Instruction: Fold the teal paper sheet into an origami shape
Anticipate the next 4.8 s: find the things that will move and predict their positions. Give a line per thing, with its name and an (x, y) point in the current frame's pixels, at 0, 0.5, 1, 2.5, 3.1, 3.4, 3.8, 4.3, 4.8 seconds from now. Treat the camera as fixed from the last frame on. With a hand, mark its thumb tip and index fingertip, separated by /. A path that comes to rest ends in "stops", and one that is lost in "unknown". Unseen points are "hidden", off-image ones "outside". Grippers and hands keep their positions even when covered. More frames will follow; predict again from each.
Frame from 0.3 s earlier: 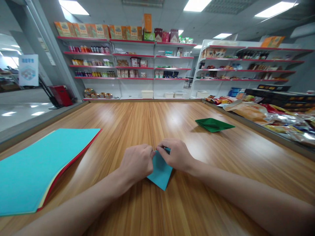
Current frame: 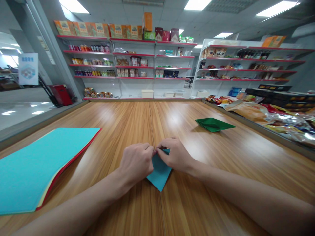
folded teal paper: (159, 170) (154, 163) (149, 157) (149, 156) (154, 157) (157, 164) (156, 161) (146, 152) (141, 129)
left hand: (154, 151)/(150, 158) (146, 148)/(145, 152) (139, 146)/(140, 149) (139, 144)/(139, 148) (145, 143)/(143, 149) (149, 148)/(148, 153) (148, 146)/(146, 152) (137, 141)/(137, 145) (136, 130)/(136, 136)
right hand: (158, 150)/(158, 154) (163, 146)/(163, 151) (169, 144)/(170, 149) (167, 143)/(169, 149) (164, 139)/(162, 141) (157, 145)/(155, 149) (159, 144)/(157, 148) (166, 140)/(165, 143) (162, 151)/(157, 147)

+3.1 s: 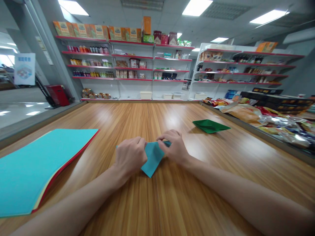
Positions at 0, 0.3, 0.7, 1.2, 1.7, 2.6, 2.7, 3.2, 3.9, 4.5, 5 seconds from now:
folded teal paper: (152, 157) (155, 164) (154, 161) (144, 153) (140, 130) (138, 128) (141, 130) (154, 137) (153, 137) (142, 133) (152, 136)
left hand: (143, 144)/(142, 149) (147, 148)/(146, 154) (146, 146)/(145, 152) (135, 142)/(135, 146) (135, 132)/(135, 137) (142, 136)/(140, 135) (145, 138)/(143, 139) (152, 143)/(150, 154) (153, 146)/(150, 157) (144, 140)/(141, 152) (151, 145)/(150, 157)
right hand: (161, 140)/(159, 142) (154, 146)/(153, 149) (156, 145)/(155, 148) (163, 141)/(163, 144) (160, 152)/(155, 147) (156, 147)/(157, 152) (155, 151)/(155, 153) (158, 148)/(158, 156) (161, 147)/(163, 152) (168, 138)/(168, 141) (159, 147)/(158, 156)

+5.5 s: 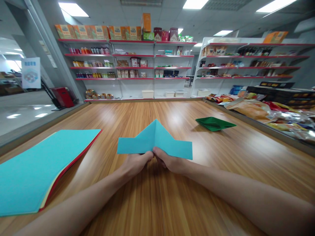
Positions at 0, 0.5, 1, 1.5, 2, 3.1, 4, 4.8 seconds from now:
folded teal paper: (156, 140) (161, 138) (164, 132) (156, 145) (156, 150) (153, 151) (153, 156) (154, 152)
left hand: (152, 153)/(146, 159) (146, 149)/(137, 154) (138, 145)/(135, 150) (141, 136)/(145, 141) (155, 147)/(147, 130) (157, 152)/(151, 127) (156, 156)/(154, 131) (145, 153)/(148, 129)
right hand: (154, 148)/(162, 162) (160, 145)/(169, 156) (168, 140)/(177, 149) (167, 147)/(178, 149) (160, 143)/(163, 158) (155, 147)/(152, 137) (155, 151)/(150, 138) (165, 148)/(157, 133)

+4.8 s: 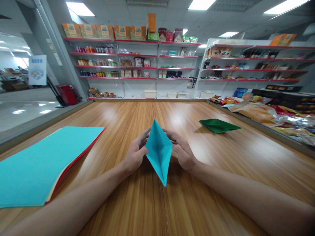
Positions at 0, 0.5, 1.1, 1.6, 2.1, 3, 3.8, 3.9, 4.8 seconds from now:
folded teal paper: (159, 150) (156, 150) (153, 149) (152, 153) (158, 140) (165, 142) (165, 153) (166, 155) (168, 157)
left hand: (150, 150)/(154, 127) (152, 139)/(151, 124) (154, 149)/(161, 144) (159, 157)/(153, 148) (155, 149)/(149, 127) (161, 134)/(157, 139) (159, 151)/(160, 151) (160, 148)/(161, 151) (162, 149)/(162, 152)
right hand: (171, 146)/(162, 131) (168, 153)/(163, 129) (159, 168)/(158, 146) (156, 161)/(156, 135) (169, 144)/(167, 126) (176, 126)/(175, 137) (165, 140)/(170, 147) (165, 141)/(169, 149) (168, 144)/(170, 146)

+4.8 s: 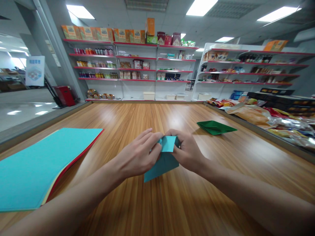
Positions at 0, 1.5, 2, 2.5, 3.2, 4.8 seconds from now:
folded teal paper: (164, 159) (160, 153) (159, 152) (159, 130) (152, 146) (152, 164)
left hand: (160, 150)/(160, 153) (155, 142)/(158, 149) (155, 141)/(155, 147) (160, 141)/(158, 139) (145, 141)/(149, 133) unknown
right hand: (165, 145)/(167, 148) (164, 149)/(161, 148) (169, 141)/(169, 144) (167, 144)/(165, 148) (157, 168)/(150, 167) (160, 152)/(150, 141)

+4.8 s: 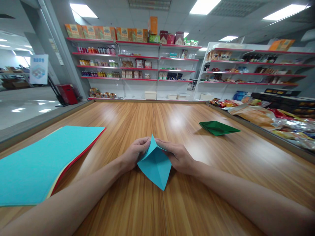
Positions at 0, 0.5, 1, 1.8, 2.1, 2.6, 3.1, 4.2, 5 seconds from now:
folded teal paper: (156, 164) (155, 166) (155, 165) (156, 168) (155, 149) (155, 143) (157, 142) (153, 140) (151, 142)
right hand: (164, 152)/(154, 140) (162, 156)/(152, 144) (164, 155)/(153, 156) (161, 158)/(158, 158) (166, 149)/(162, 156) (171, 140)/(164, 131) (166, 144)/(160, 138) (160, 148)/(165, 163) (159, 149)/(168, 163)

